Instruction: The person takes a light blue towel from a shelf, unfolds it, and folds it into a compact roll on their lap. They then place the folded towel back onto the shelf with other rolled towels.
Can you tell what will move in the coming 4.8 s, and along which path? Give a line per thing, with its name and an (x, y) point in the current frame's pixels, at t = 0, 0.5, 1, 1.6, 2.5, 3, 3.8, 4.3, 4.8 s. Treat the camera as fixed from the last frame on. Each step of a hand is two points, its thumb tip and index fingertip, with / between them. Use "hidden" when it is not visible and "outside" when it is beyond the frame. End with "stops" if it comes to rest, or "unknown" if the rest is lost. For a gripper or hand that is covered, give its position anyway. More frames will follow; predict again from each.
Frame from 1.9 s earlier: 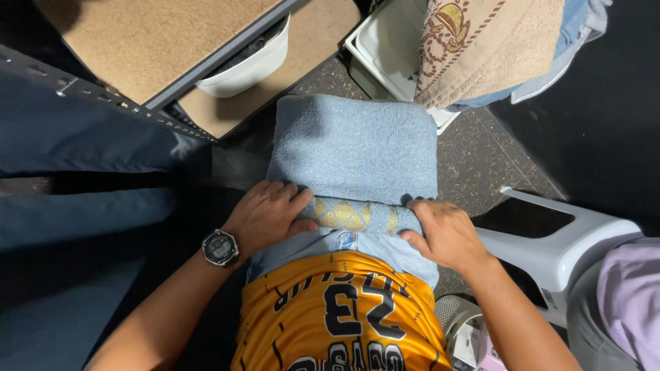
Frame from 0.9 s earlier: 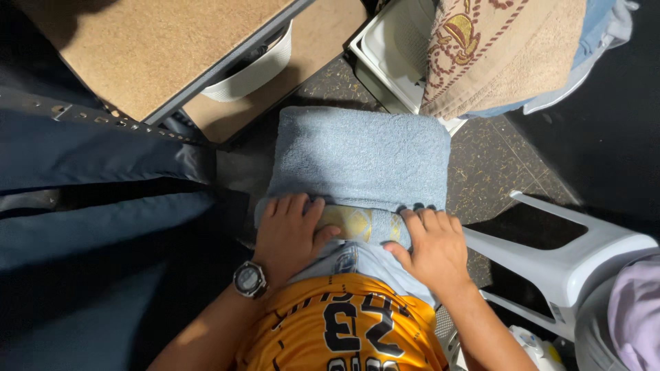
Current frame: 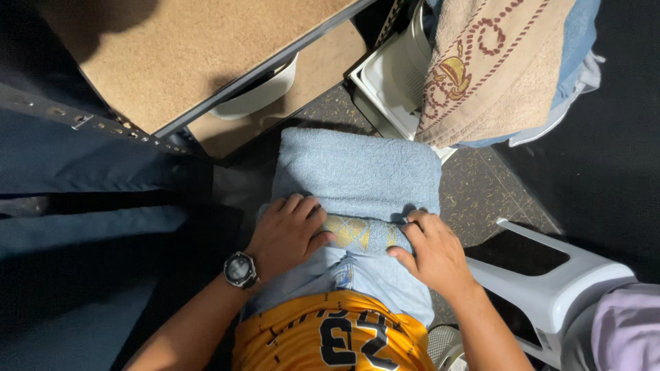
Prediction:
light blue towel with gold diamond band: (357, 198) (353, 198) (363, 170) (373, 122) (351, 203) (350, 208) (347, 189) (349, 194) (349, 195)
left hand: (336, 243)/(322, 221) (344, 275)/(327, 225) (324, 199)/(331, 171) (319, 146)/(330, 108) (334, 254)/(318, 230) (340, 270)/(330, 236) (341, 212)/(316, 207) (340, 232)/(324, 212) (334, 256)/(321, 200)
right hand: (388, 258)/(407, 240) (372, 276)/(400, 232) (409, 210)/(401, 175) (438, 152)/(445, 124) (384, 274)/(397, 235) (384, 271)/(396, 240) (382, 228)/(398, 210) (381, 243)/(395, 222) (369, 249)/(400, 208)

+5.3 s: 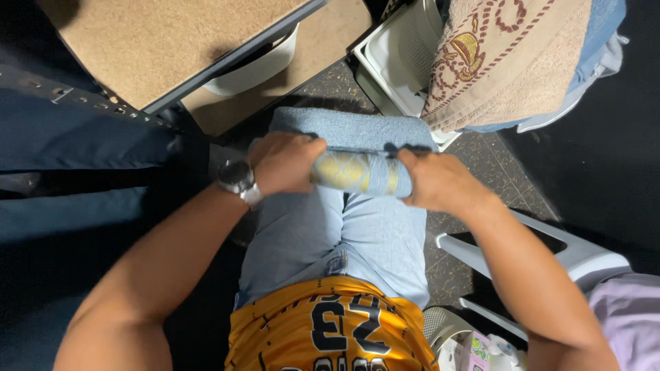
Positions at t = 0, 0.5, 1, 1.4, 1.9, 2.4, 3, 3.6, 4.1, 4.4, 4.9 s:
light blue towel with gold diamond band: (357, 160) (364, 61) (346, 191) (345, 198) (345, 197) (345, 186) (344, 182) (343, 186) (345, 172) (347, 169) (350, 173)
left hand: (311, 187)/(321, 159) (309, 63)/(316, 33) (308, 218)/(313, 208) (317, 264)/(313, 226) (329, 260)/(318, 230) (339, 231)/(309, 205) (337, 211)/(316, 194) (336, 240)/(317, 192) (337, 204)/(301, 174) (337, 193)/(312, 162) (339, 230)/(321, 172)
right hand: (407, 205)/(401, 170) (462, 71)/(478, 49) (405, 231)/(405, 221) (380, 280)/(399, 237) (375, 266)/(391, 233) (374, 243)/(389, 212) (384, 213)/(395, 201) (369, 245)/(403, 196) (376, 206)/(405, 188) (383, 197)/(407, 176) (368, 243)/(391, 189)

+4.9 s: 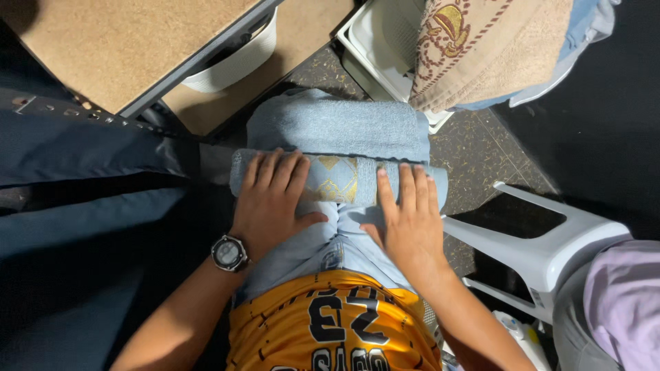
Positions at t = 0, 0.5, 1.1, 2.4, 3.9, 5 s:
light blue towel with gold diamond band: (339, 163) (348, 146) (348, 76) (330, 199) (340, 188) (342, 170)
left hand: (332, 222)/(308, 164) (310, 176)/(317, 131) (303, 93)/(314, 49) (269, 109)/(260, 91) (336, 241)/(312, 213) (323, 173)/(296, 178)
right hand: (363, 233)/(382, 176) (390, 193)/(394, 148) (390, 116)/(428, 57) (399, 279)/(392, 229) (379, 259)/(400, 226) (384, 178)/(393, 183)

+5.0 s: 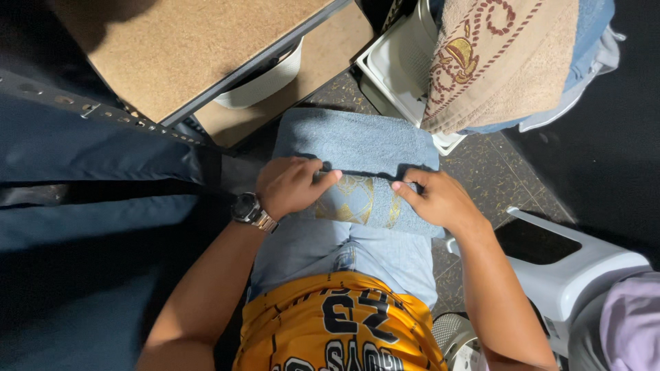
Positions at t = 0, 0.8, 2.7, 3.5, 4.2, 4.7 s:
light blue towel with gold diamond band: (356, 180) (352, 182) (359, 198) (381, 196) (379, 182) (375, 178)
left hand: (339, 181)/(313, 185) (349, 230)/(316, 182) (345, 235)/(347, 191) (354, 228)/(367, 184) (363, 226)/(380, 174) (351, 224)/(359, 165)
right hand: (396, 190)/(404, 196) (377, 239)/(406, 190) (345, 353)/(329, 339) (448, 171)/(455, 166) (419, 246)/(432, 191) (424, 240)/(429, 190)

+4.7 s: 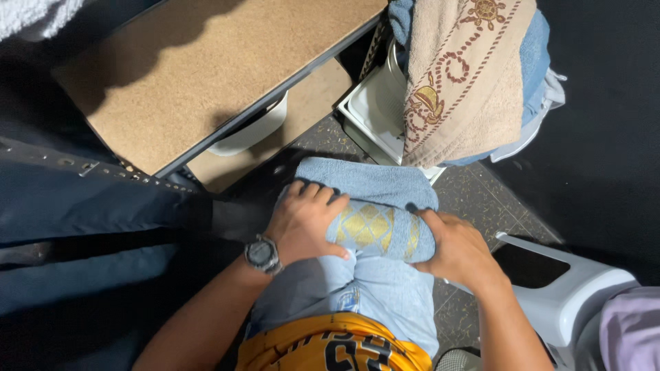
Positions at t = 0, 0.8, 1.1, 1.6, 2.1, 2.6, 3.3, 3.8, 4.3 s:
light blue towel with gold diamond band: (363, 216) (363, 241) (352, 244) (363, 223) (361, 217) (349, 218) (356, 212) (362, 196) (365, 199)
left hand: (344, 263)/(347, 206) (350, 287)/(334, 232) (357, 297)/(346, 242) (371, 224)/(336, 204) (369, 202)/(338, 194) (336, 231)/(304, 216) (358, 204)/(317, 180) (356, 174)/(323, 155) (321, 115)/(367, 107)
right hand: (416, 274)/(415, 224) (404, 299)/(422, 250) (403, 288)/(405, 246) (399, 219)/(404, 215) (389, 273)/(411, 206) (396, 279)/(411, 221) (372, 281)/(392, 238) (369, 276)/(397, 234) (369, 303)/(378, 240)

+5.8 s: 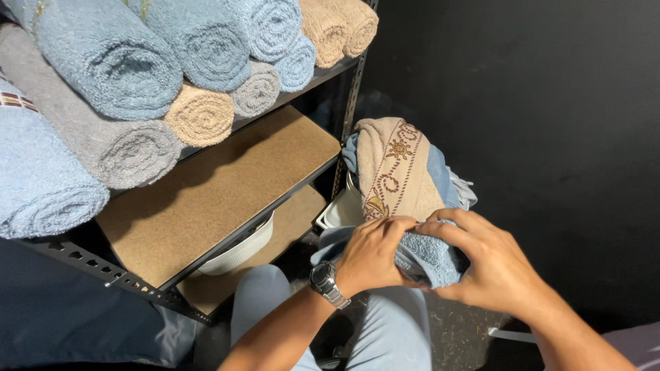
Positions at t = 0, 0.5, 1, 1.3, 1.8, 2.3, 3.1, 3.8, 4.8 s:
light blue towel with gold diamond band: (412, 258) (516, 25) outside outside outside outside outside outside outside
left hand: (432, 295)/(416, 231) (478, 90)/outside outside outside outside outside outside outside outside
right hand: (432, 292)/(422, 237) (526, 72)/outside outside outside (311, 23)/outside outside (295, 19)/outside (323, 13)/outside (378, 201)/(392, 175)

